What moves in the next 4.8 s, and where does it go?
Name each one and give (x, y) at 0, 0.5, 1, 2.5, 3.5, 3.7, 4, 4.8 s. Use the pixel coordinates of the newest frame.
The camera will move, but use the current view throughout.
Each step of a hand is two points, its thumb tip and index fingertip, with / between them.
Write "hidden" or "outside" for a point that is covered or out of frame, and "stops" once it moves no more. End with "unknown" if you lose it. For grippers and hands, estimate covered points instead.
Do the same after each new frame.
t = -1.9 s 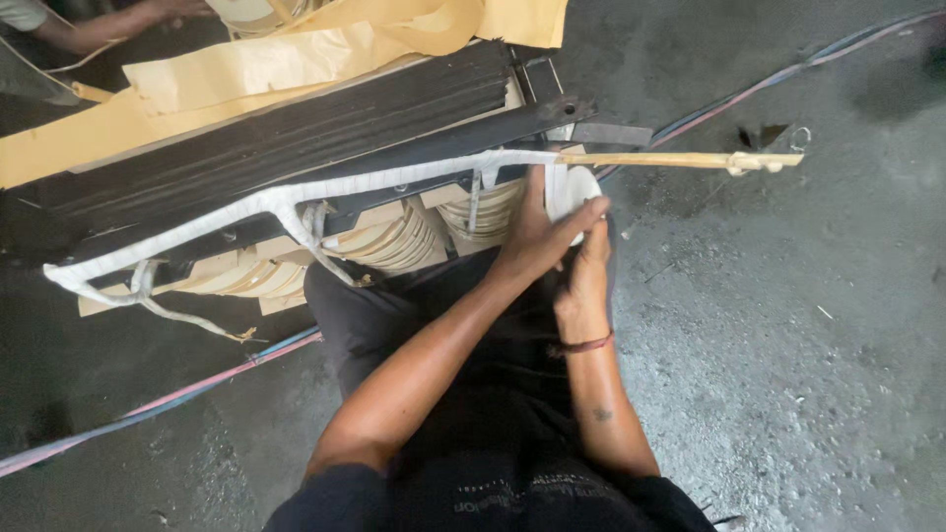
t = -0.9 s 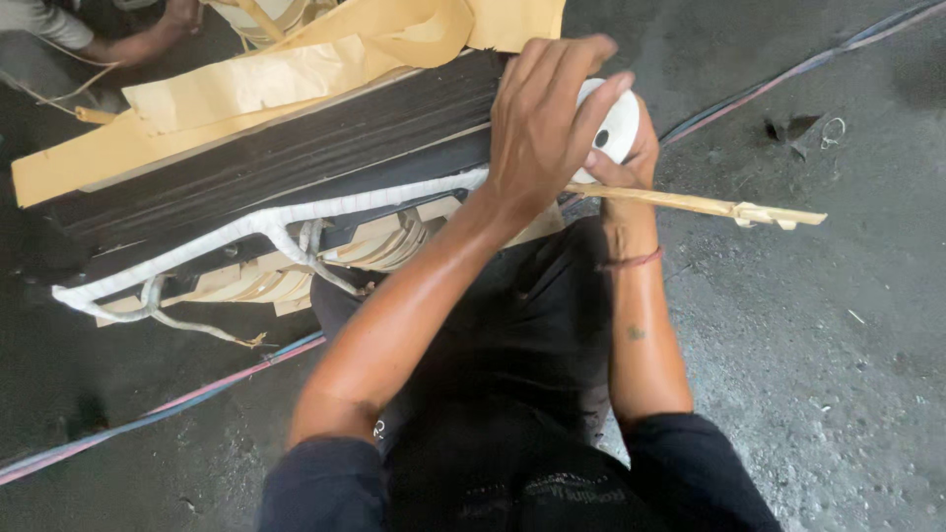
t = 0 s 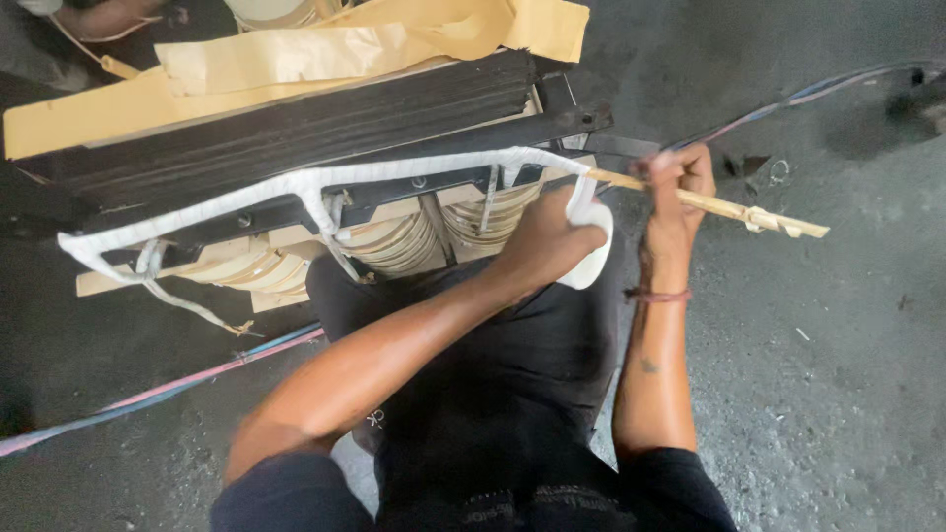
white tape roll: (588, 241) (644, 147) (591, 221) (585, 238) (682, 170) (632, 249) (616, 235) (604, 260)
left hand: (597, 226)/(597, 200) (689, 86)/(684, 47) (601, 207)/(602, 182) (597, 222)/(594, 198) (702, 147)/(686, 117) (631, 268)/(604, 220) (625, 216)/(621, 201) (608, 243)/(604, 218)
right hand: (668, 156)/(668, 165) (620, 165)/(640, 105) (620, 225)/(629, 219) (629, 234)/(638, 220) (685, 183)/(706, 132) (653, 244)/(648, 226) (629, 248)/(632, 230) (702, 143)/(686, 197)

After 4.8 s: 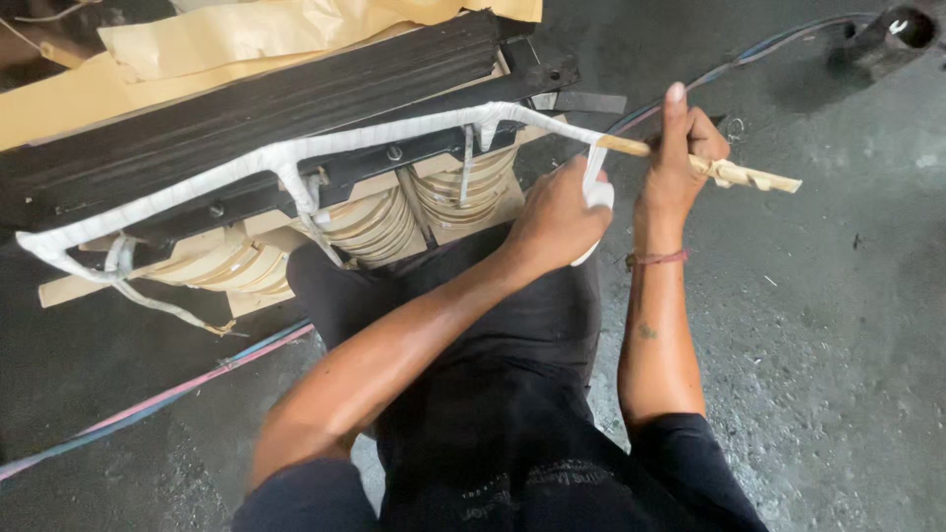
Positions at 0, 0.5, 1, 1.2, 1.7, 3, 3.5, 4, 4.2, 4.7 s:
white tape roll: (594, 216) (687, 125) (581, 226) (575, 225) (596, 230) (628, 207) (591, 217) (722, 177) (635, 249) (616, 240)
left hand: (597, 198)/(591, 174) (708, 127)/(717, 72) (599, 247)/(574, 186) (596, 210)/(590, 183) (608, 226)/(601, 202) (645, 194)/(639, 164) (609, 228)/(609, 170) (656, 194)/(647, 171) (656, 260)/(640, 200) (631, 247)/(625, 222)
right hand: (681, 89)/(669, 146) (675, 148)/(661, 87) (599, 239)/(583, 226) (612, 229)/(618, 221) (726, 142)/(703, 172) (748, 131)/(709, 161) (712, 167)/(719, 140) (700, 201)/(734, 157) (630, 272)/(637, 247) (774, 162)/(703, 224)

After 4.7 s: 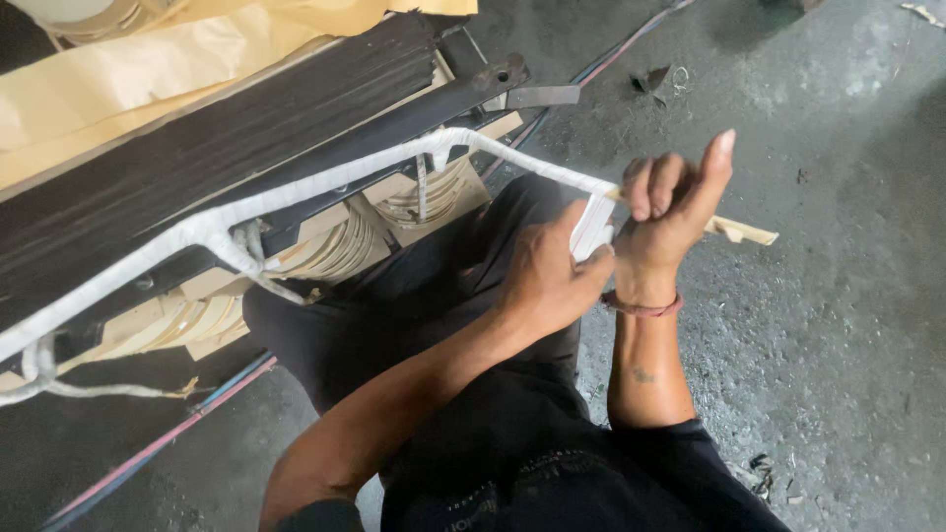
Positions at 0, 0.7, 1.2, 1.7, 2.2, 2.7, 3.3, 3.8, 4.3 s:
white tape roll: (591, 241) (670, 160) (614, 247) (599, 260) (549, 294) (573, 276) (594, 260) (623, 241) (576, 290)
left hand: (608, 247)/(598, 220) (699, 163)/(682, 126) (627, 289)/(596, 212) (610, 259)/(614, 223) (577, 293)/(565, 236) (723, 136)/(678, 136) (622, 257)/(624, 225) (635, 249)/(639, 222) (588, 298)/(584, 260)
right hand: (741, 143)/(678, 212) (627, 171)/(633, 132) (634, 280)/(613, 249) (762, 207)/(696, 231) (834, 305)/(736, 206) (620, 197)/(647, 127) (618, 273)/(646, 250) (817, 197)/(761, 189) (857, 311)/(766, 237)

